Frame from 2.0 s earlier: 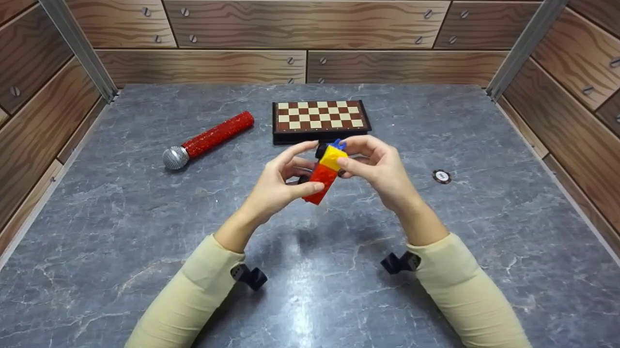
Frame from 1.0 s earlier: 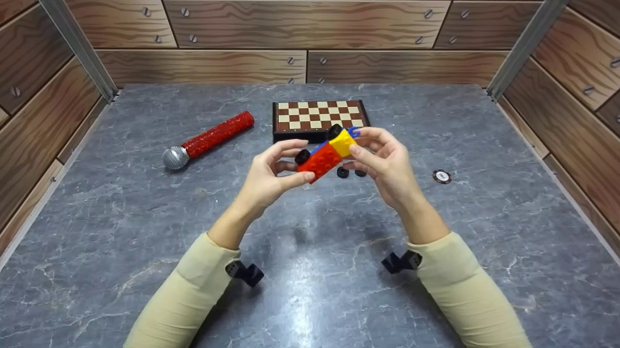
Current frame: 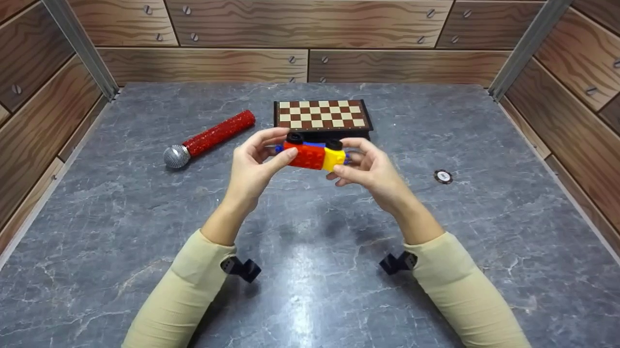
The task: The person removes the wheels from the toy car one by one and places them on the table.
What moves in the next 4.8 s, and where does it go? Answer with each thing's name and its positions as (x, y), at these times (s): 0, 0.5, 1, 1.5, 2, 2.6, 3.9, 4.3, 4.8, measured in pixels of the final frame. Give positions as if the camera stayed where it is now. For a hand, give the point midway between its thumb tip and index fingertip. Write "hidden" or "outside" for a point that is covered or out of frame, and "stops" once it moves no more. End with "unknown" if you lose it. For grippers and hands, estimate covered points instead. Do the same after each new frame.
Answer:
red, yellow and blue toy block car: (314, 156) (312, 157) (308, 160) (305, 165) (308, 160) (307, 162) (314, 174) (319, 183) (321, 184)
small black toy wheel: (294, 138) (296, 136) (297, 137) (302, 141) (306, 135) (308, 136) (324, 153) (332, 163) (334, 164)
left hand: (301, 147) (303, 147) (302, 146) (303, 147) (305, 145) (306, 146) (320, 159) (327, 167) (330, 168)
right hand: (344, 163) (341, 164) (333, 173) (329, 179) (331, 175) (329, 177) (343, 160) (340, 165) (341, 169)

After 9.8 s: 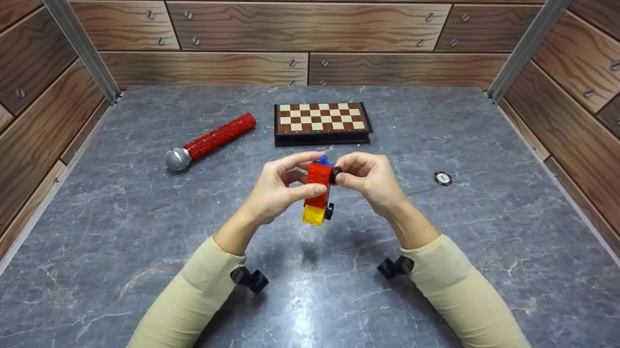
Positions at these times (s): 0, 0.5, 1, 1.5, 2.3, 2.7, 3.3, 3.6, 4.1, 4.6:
small black toy wheel: (335, 175) (336, 174) (336, 174) (336, 174) (336, 173) (332, 167) (329, 162) (330, 162) (328, 159) (326, 158)
left hand: (333, 176) (334, 175) (334, 176) (334, 175) (334, 174) (330, 170) (327, 166) stops
right hand: (342, 180) (343, 180) (343, 179) (343, 179) (343, 178) (340, 173) (336, 170) stops

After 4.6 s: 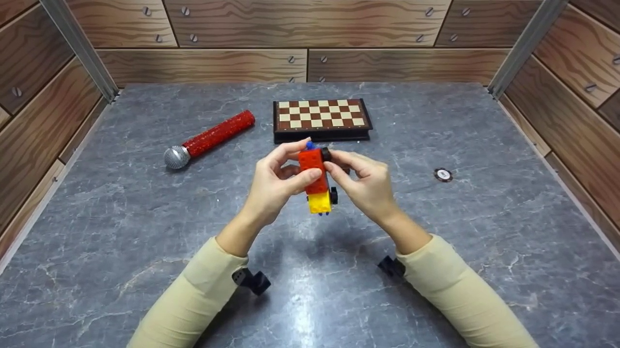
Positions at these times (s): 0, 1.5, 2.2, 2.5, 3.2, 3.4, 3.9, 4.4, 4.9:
small black toy wheel: (325, 155) (327, 156) (330, 162) (333, 167) (335, 171) stops
left hand: (323, 161) (323, 161) (326, 166) (329, 169) stops
right hand: (335, 166) (335, 162) (338, 169) (340, 175) (344, 179) stops

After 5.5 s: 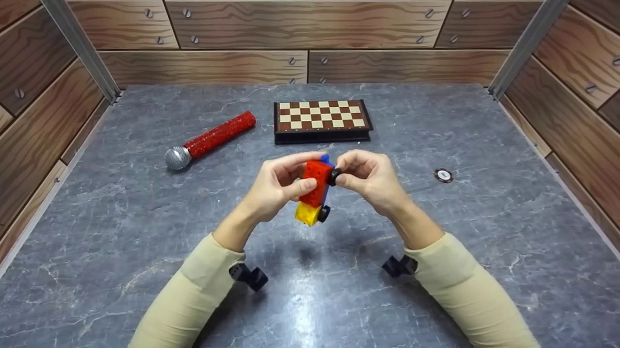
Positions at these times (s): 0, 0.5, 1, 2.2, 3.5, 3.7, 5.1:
red, yellow and blue toy block car: (314, 191) (312, 189) (305, 177) (307, 177) (308, 177) (307, 176) (304, 173)
small black toy wheel: (333, 176) (332, 173) hidden (371, 91) stops
left hand: (331, 173) (328, 171) (317, 159) (319, 160) (319, 160) (318, 159) (314, 155)
right hand: (345, 180) (344, 179) (370, 168) (377, 167) (384, 154) (387, 146) (387, 116)

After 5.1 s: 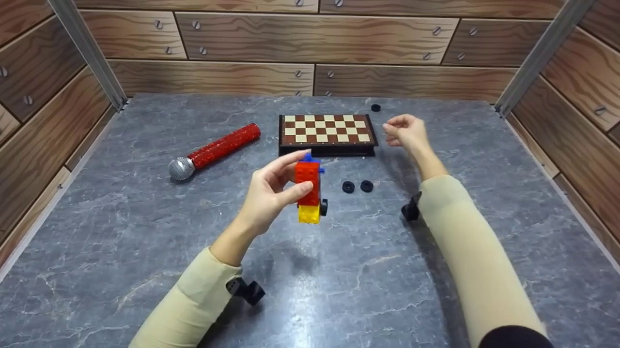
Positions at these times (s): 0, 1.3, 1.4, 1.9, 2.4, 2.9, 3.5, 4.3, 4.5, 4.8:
red, yellow and blue toy block car: (308, 190) (301, 184) (301, 184) (298, 183) (294, 180) (293, 181) (298, 183) stops
small black toy wheel: (376, 107) (376, 107) (376, 107) (376, 107) (376, 107) (377, 110) (383, 123) (391, 130) (391, 132) (391, 135)
left hand: (319, 173) (311, 167) (310, 167) (307, 165) (302, 163) (303, 164) (307, 166) (309, 167) stops
right hand: (392, 132) (391, 115) (389, 115) (385, 118) (381, 115) (380, 120) (392, 132) (398, 140) stops

